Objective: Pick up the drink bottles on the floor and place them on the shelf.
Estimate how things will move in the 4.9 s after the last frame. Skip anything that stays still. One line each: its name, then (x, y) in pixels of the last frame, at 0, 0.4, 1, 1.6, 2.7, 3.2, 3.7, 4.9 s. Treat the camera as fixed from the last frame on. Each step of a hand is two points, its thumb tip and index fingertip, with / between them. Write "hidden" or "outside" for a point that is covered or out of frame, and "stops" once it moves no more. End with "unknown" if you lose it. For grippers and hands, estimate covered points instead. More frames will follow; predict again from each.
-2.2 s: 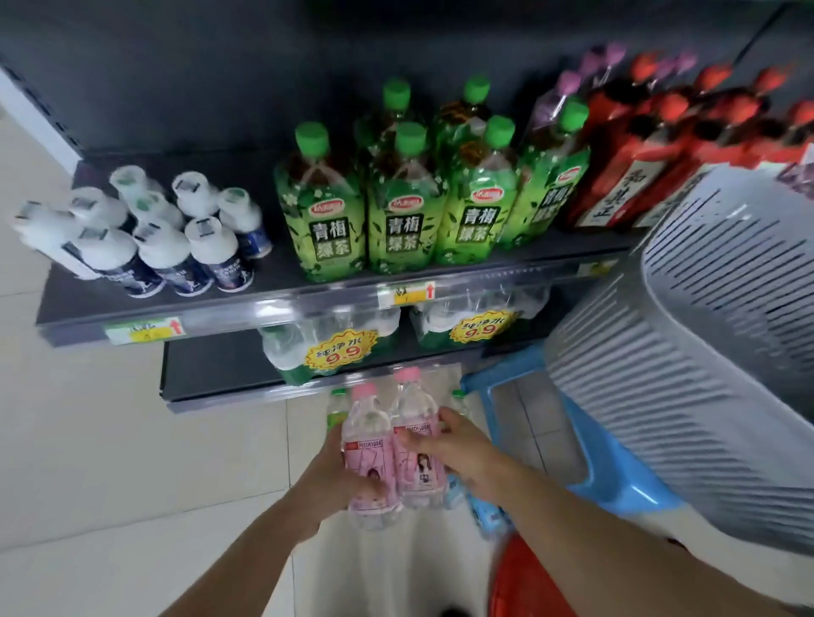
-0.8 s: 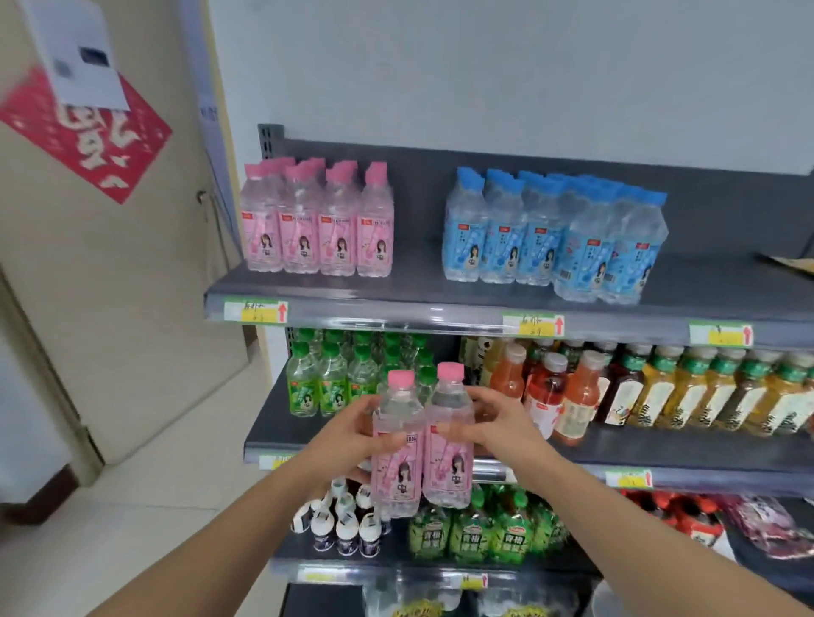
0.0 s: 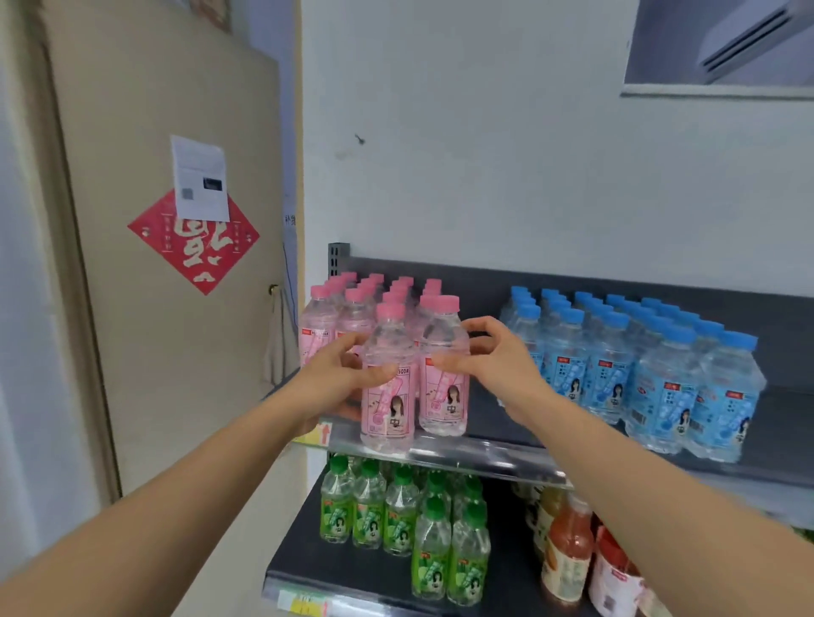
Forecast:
pink peach soda bottle: (389, 379) (366, 353) (369, 354) (384, 349) stops
pink peach soda bottle: (444, 369) (427, 361) stops
left hand: (397, 371)/(377, 338) (370, 343)/(357, 319) (374, 349)/(358, 314) (374, 352)/(365, 323) (373, 409)/(363, 365) (397, 603)/(397, 545) outside outside
right hand: (430, 360)/(453, 331) (417, 358)/(436, 330) (417, 335)/(446, 309) (366, 302)/(381, 288) (421, 410)/(426, 371) (471, 607)/(470, 563) outside outside

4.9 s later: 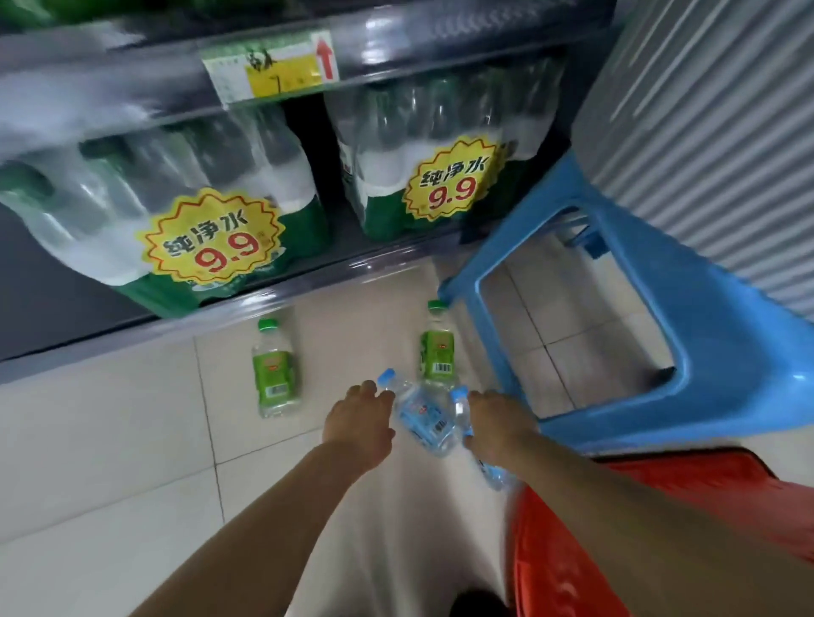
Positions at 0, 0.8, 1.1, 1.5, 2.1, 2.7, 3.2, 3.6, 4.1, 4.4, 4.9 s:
blue-label soda bottle: (420, 413) (418, 430) (393, 417) hidden hidden hidden hidden hidden hidden hidden hidden
blue-label soda bottle: (481, 441) (474, 439) (453, 416) hidden hidden hidden hidden hidden hidden hidden hidden
left hand: (394, 425)/(389, 388) (403, 435)/(391, 405) (391, 422)/(362, 399) (234, 330)/(150, 234) unknown
right hand: (464, 432)/(472, 399) (460, 438)/(459, 386) (446, 417)/(440, 355) (415, 390)/(445, 188) unknown

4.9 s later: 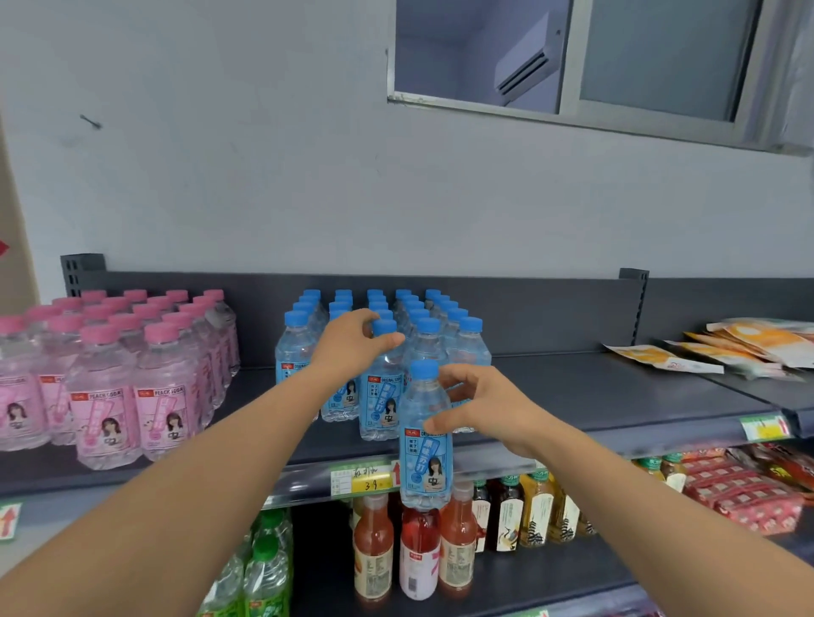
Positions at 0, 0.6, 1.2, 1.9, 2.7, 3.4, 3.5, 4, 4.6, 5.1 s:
blue-label soda bottle: (426, 436) (355, 394) (338, 380) stops
left hand: (400, 332)/(376, 313) (358, 327)/(356, 314) (350, 324)/(338, 310) (349, 359)/(325, 314) outside outside outside outside outside outside
right hand: (426, 431)/(419, 388) (346, 376)/(364, 341) (380, 438)/(385, 414) (390, 455)/(393, 426) outside outside outside outside outside outside

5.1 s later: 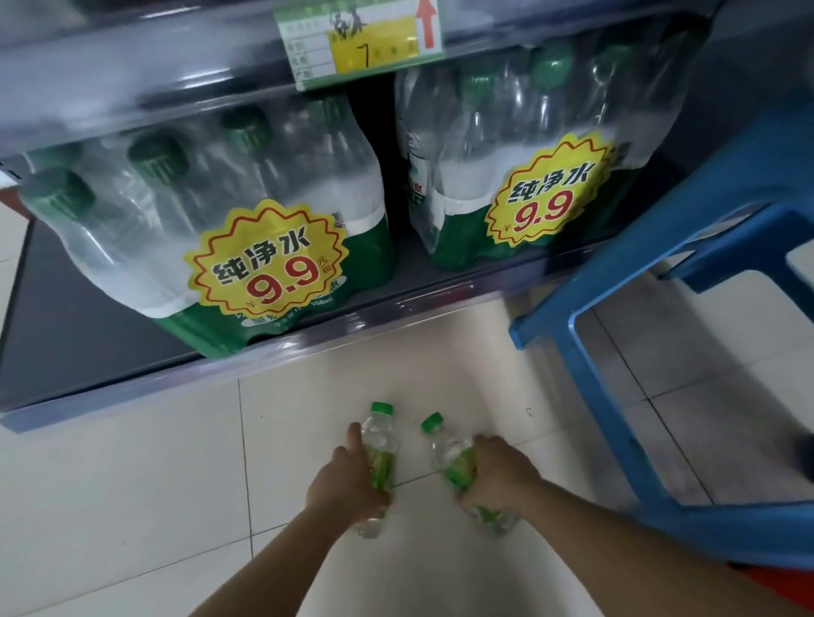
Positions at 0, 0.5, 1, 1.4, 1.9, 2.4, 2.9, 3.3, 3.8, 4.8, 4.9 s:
green-label soda bottle: (375, 468) (417, 466) hidden hidden hidden hidden hidden hidden hidden hidden hidden
green-label soda bottle: (467, 472) (515, 469) hidden hidden hidden hidden hidden hidden hidden hidden hidden
left hand: (388, 502)/(359, 425) (446, 538)/(402, 410) unknown
right hand: (456, 505)/(469, 458) (496, 505)/(493, 401) unknown

